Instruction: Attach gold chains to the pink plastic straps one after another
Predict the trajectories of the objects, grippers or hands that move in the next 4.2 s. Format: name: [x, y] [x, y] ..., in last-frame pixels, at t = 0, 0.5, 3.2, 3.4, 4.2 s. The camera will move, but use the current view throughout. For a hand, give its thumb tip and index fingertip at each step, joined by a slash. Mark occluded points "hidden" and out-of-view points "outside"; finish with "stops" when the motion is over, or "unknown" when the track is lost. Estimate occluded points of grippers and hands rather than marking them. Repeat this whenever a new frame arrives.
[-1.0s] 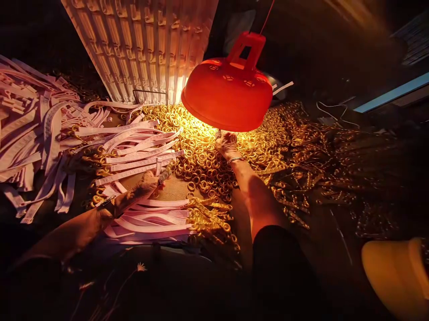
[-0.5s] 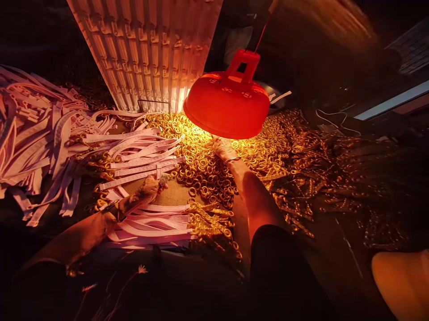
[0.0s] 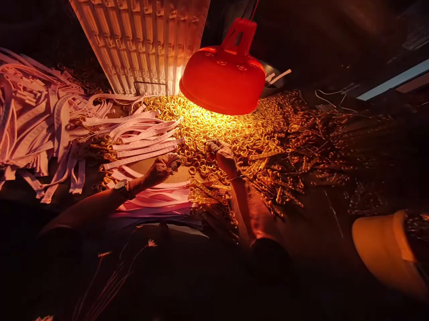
pink strap with gold clasp: [168, 162] [178, 165] [176, 161] [176, 183] [166, 203]
gold chain: [212, 148] [195, 166] [191, 157] [190, 180] [187, 205]
left hand: [185, 162]/[183, 165] [189, 167]/[192, 160] [189, 162]/[176, 165] [190, 177]/[178, 183] [189, 210]/[178, 214]
right hand: [205, 141]/[203, 146] [189, 165]/[189, 165] [182, 163]/[187, 163] [181, 192]/[187, 185] [172, 217]/[185, 216]

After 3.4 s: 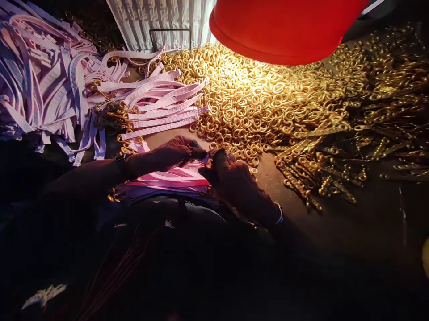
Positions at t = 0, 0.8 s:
pink strap with gold clasp: [194, 159] [182, 179]
gold chain: [212, 157] [205, 184]
left hand: [212, 153]/[197, 159] [208, 190]/[195, 192]
right hand: [199, 169]/[207, 162] [188, 194]/[202, 195]

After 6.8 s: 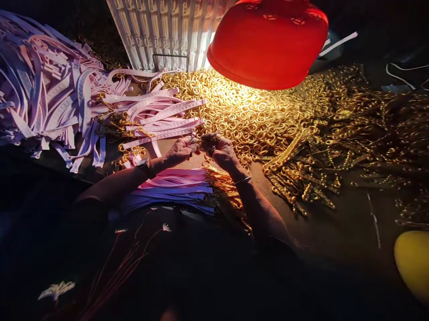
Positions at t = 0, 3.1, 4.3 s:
pink strap with gold clasp: [156, 149] [160, 147] [159, 164]
gold chain: [205, 143] [210, 138] [206, 183]
left hand: [199, 147]/[200, 148] [207, 141]/[198, 143] [202, 182]/[195, 185]
right hand: [200, 145]/[202, 140] [207, 131]/[208, 141] unknown

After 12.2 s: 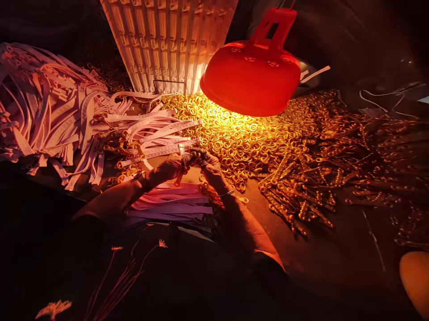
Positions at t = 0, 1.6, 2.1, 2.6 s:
gold chain: hidden [224, 141] [203, 154] [201, 153]
left hand: [193, 162]/[194, 162] [194, 147]/[191, 155] [200, 153]/[190, 161] [198, 159]/[194, 164]
right hand: [194, 155]/[188, 153] [224, 129]/[225, 133] [202, 150]/[197, 154] [201, 145]/[202, 154]

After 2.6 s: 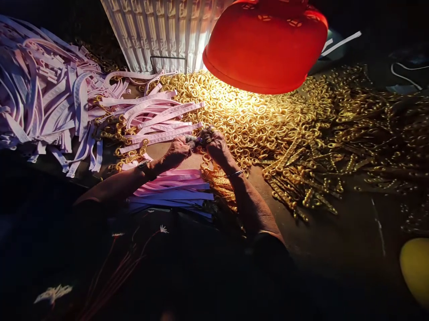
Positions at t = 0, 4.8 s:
right hand: [203, 129]/[203, 139] [214, 113]/[214, 124]

